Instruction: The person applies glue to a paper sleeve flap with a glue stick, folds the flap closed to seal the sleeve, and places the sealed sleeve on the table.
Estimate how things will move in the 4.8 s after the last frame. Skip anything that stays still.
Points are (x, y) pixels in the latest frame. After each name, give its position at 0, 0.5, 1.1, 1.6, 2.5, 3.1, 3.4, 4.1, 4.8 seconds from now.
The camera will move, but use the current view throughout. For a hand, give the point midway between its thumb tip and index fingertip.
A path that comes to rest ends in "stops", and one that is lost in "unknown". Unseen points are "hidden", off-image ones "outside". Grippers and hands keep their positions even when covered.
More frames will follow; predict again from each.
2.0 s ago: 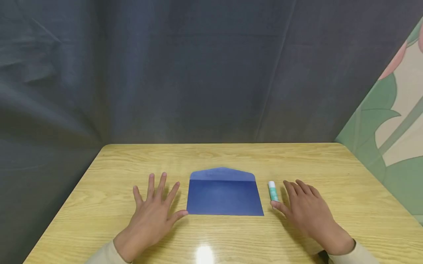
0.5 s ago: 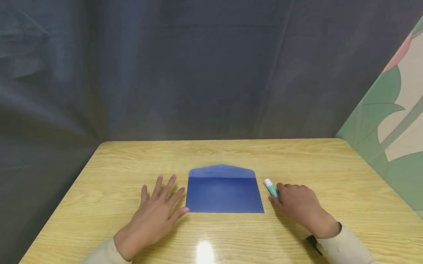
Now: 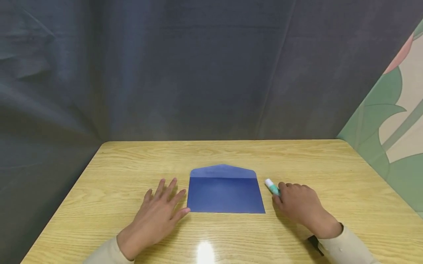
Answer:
teal and white glue stick: (276, 191) (260, 195) (242, 196) (230, 205) stops
small white glue cap: (269, 183) (250, 190) (230, 197) (216, 205) stops
left hand: (192, 200) (198, 203) (214, 208) (225, 207) (222, 210) stops
right hand: (285, 198) (268, 199) (250, 198) (236, 206) (230, 207) (234, 210) stops

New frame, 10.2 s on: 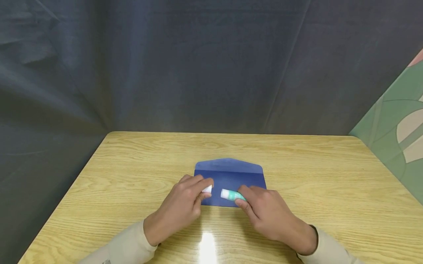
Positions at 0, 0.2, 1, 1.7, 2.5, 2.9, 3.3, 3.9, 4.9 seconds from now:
teal and white glue stick: (236, 197) (236, 197) (235, 199) (235, 202) (233, 204) (232, 204) stops
small white glue cap: (207, 189) (204, 187) (194, 174) (189, 175) (179, 175) (172, 167) (177, 166) (177, 174) (177, 175)
left hand: (217, 193) (215, 189) (202, 177) (194, 179) (186, 178) (179, 169) (182, 169) (182, 176) (181, 179)
right hand: (245, 202) (244, 203) (242, 204) (241, 206) (240, 208) (239, 209) stops

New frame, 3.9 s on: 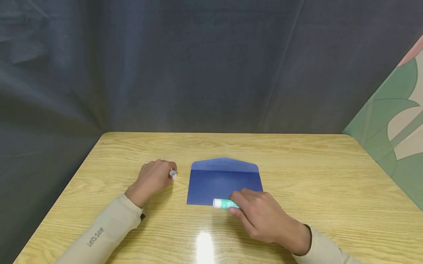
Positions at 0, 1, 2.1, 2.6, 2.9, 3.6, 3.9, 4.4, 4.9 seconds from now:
teal and white glue stick: (229, 205) (228, 206) (229, 206) (229, 206) (229, 206) (225, 202) (221, 195) stops
left hand: (178, 176) (178, 179) (187, 176) (222, 205) (230, 209) (227, 202) (223, 195) stops
right hand: (236, 209) (235, 210) (236, 210) (235, 210) (235, 211) (232, 207) (235, 201) (235, 196) (236, 196)

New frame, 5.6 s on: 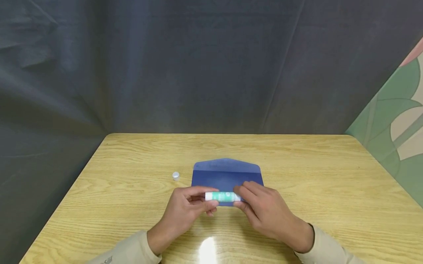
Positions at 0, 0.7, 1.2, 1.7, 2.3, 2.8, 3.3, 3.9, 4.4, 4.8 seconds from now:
right hand: (238, 199) (244, 203) (248, 204) (248, 201) (242, 196) (242, 195) (242, 197) (244, 201) (248, 204) (247, 204)

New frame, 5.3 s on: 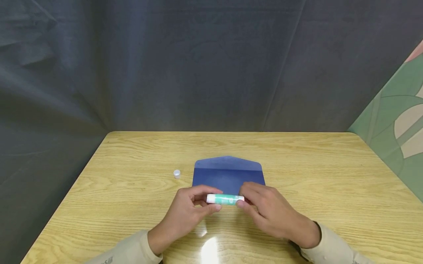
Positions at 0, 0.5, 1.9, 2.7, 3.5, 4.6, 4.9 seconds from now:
teal and white glue stick: (225, 199) (228, 204) (247, 203) (249, 200) (228, 177) (202, 164) (200, 166)
left hand: (227, 202) (229, 205) (229, 200) (208, 202) stops
right hand: (245, 204) (238, 211) (253, 209) (253, 204) (233, 183) (206, 171) (203, 170)

